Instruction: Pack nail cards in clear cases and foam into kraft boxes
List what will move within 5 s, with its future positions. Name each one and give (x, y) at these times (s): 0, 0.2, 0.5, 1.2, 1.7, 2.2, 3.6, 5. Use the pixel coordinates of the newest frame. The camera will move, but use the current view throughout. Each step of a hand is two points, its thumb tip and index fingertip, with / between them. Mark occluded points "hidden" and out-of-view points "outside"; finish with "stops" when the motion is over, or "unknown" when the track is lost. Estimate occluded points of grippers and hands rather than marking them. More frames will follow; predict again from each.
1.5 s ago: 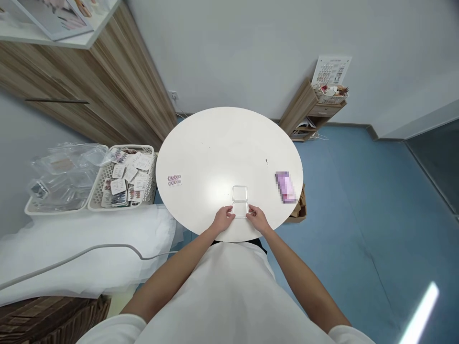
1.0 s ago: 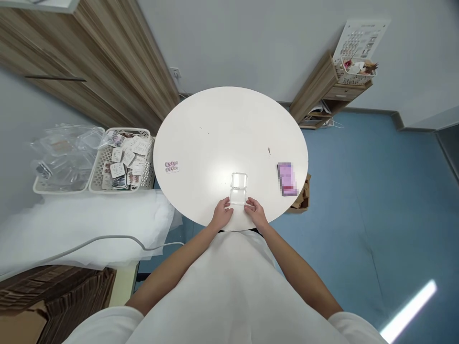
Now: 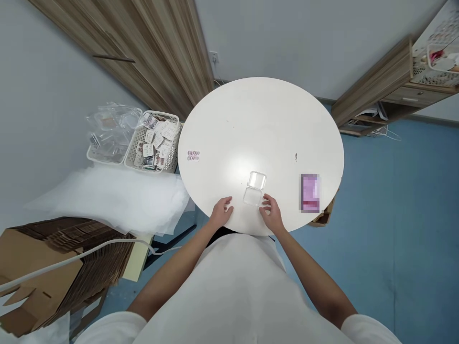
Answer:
card of purple press-on nails: (193, 155) (193, 155) (193, 155) (194, 156) (194, 159) (217, 179) (254, 196) (254, 197)
left hand: (231, 207)/(232, 198) (210, 189)/(210, 180) (189, 165)/(183, 150) (189, 162)/(191, 150) (191, 169)/(189, 150) (210, 187)/(214, 169) (246, 203)/(252, 187) (247, 204)/(246, 191)
right hand: (261, 208)/(264, 195) (245, 200)/(246, 189) (207, 173)/(208, 164) (200, 163)/(201, 151) (201, 165)/(201, 152) (224, 189)/(225, 171) (258, 205)/(261, 191) (262, 205)/(265, 190)

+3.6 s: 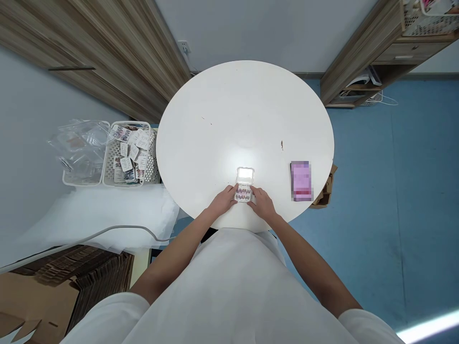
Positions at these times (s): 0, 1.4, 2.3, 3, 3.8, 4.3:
clear hinged plastic case: (244, 192) (244, 193) (240, 207) (213, 222) (211, 231) (205, 226)
card of purple press-on nails: (244, 193) (244, 194) (240, 208) (213, 224) (211, 232) (205, 227)
left hand: (236, 202)/(240, 185) (237, 203)/(234, 190) (231, 209)/(234, 203) (200, 220)/(207, 213) (193, 223)/(206, 221) (195, 229)/(204, 215)
right hand: (249, 202)/(250, 187) (252, 202)/(255, 185) (252, 214)/(250, 197) (228, 206)/(227, 195) (224, 237)/(225, 221) (216, 231)/(219, 211)

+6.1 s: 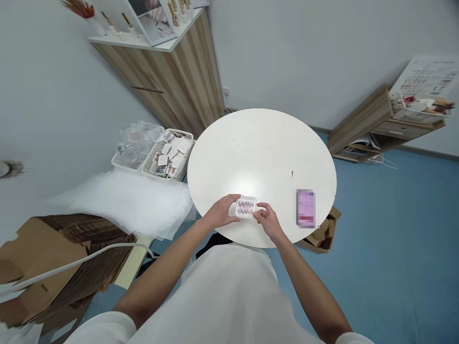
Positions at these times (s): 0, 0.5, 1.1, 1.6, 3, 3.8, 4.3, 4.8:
clear hinged plastic case: (246, 207) (229, 204) (199, 180) (199, 175) (198, 168) stops
card of purple press-on nails: (246, 207) (229, 204) (199, 180) (199, 175) (198, 168) stops
left hand: (241, 222)/(243, 196) (224, 216)/(226, 195) (194, 187)/(195, 171) (193, 182)/(193, 173) (194, 206)/(193, 198) (141, 249)/(140, 238) (138, 237)/(136, 224) (151, 219)/(150, 210)
right hand: (255, 213)/(257, 206) (236, 216)/(240, 193) (202, 187)/(203, 175) (202, 185)/(206, 174) (206, 209)/(207, 200) (166, 229)/(168, 225) (158, 227)/(160, 219) (156, 201)/(154, 194)

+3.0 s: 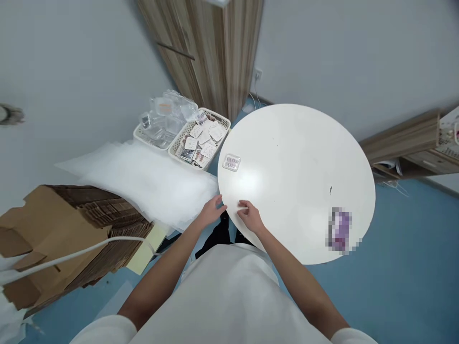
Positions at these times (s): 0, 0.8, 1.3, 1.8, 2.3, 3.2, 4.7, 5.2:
white foam sheet: hidden hidden hidden (173, 191) (174, 190) (163, 200) (282, 210) (281, 203)
left hand: (227, 206)/(223, 195) (171, 246)/(167, 231) (165, 229)/(161, 213) (175, 209)/(172, 198) (171, 203)/(168, 196) (150, 205)/(159, 201) (269, 214)/(264, 208) (269, 218)/(268, 203)
right hand: (240, 212)/(240, 202) (200, 229)/(199, 223) (186, 221)/(187, 212) (180, 189)/(177, 180) (181, 182)/(184, 186) (159, 199)/(161, 205) (312, 214)/(314, 206) (294, 229)/(298, 215)

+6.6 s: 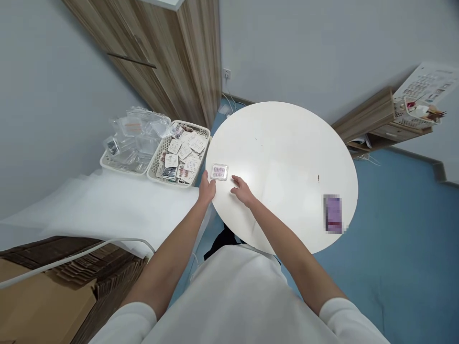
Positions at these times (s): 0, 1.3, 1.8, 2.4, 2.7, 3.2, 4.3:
clear hinged plastic case: (219, 172) (275, 215) (272, 218) (272, 218) (272, 218) (272, 218) (272, 223)
card of purple press-on nails: (219, 172) (219, 172) (219, 172) (219, 172) (219, 172) (219, 172) (273, 223)
left hand: (214, 180)/(206, 170) (269, 227)/(272, 216) (267, 240)/(269, 233) (268, 241)/(267, 236) (261, 240)/(261, 242) (261, 229)/(260, 227) (261, 233)/(267, 230)
right hand: (232, 191)/(232, 176) (292, 238)/(286, 225) (281, 244)/(278, 237) (281, 240)/(279, 240) (280, 255)/(282, 248) (290, 237)/(289, 239) (283, 241)/(280, 234)

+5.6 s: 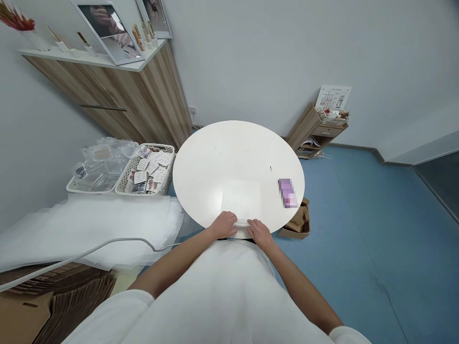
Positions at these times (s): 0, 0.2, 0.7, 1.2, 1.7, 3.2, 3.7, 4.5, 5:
white foam sheet: (241, 207) (242, 206) (242, 204) (242, 206) (241, 205) (244, 209) (245, 199) (253, 195) (246, 192)
left hand: (238, 227)/(237, 225) (238, 223)/(237, 222) (236, 215)/(238, 214) (229, 207)/(226, 206) (235, 221)/(239, 209) (236, 222)/(240, 214) (241, 211)/(240, 203) (249, 207)/(250, 201) (251, 202)/(247, 198)
right hand: (249, 227)/(247, 223) (249, 224)/(246, 218) (250, 218)/(248, 212) (256, 210)/(256, 208) (243, 224)/(244, 214) (256, 216)/(265, 210) (258, 210)/(266, 204) (261, 198)/(261, 198) (254, 199)/(252, 196)

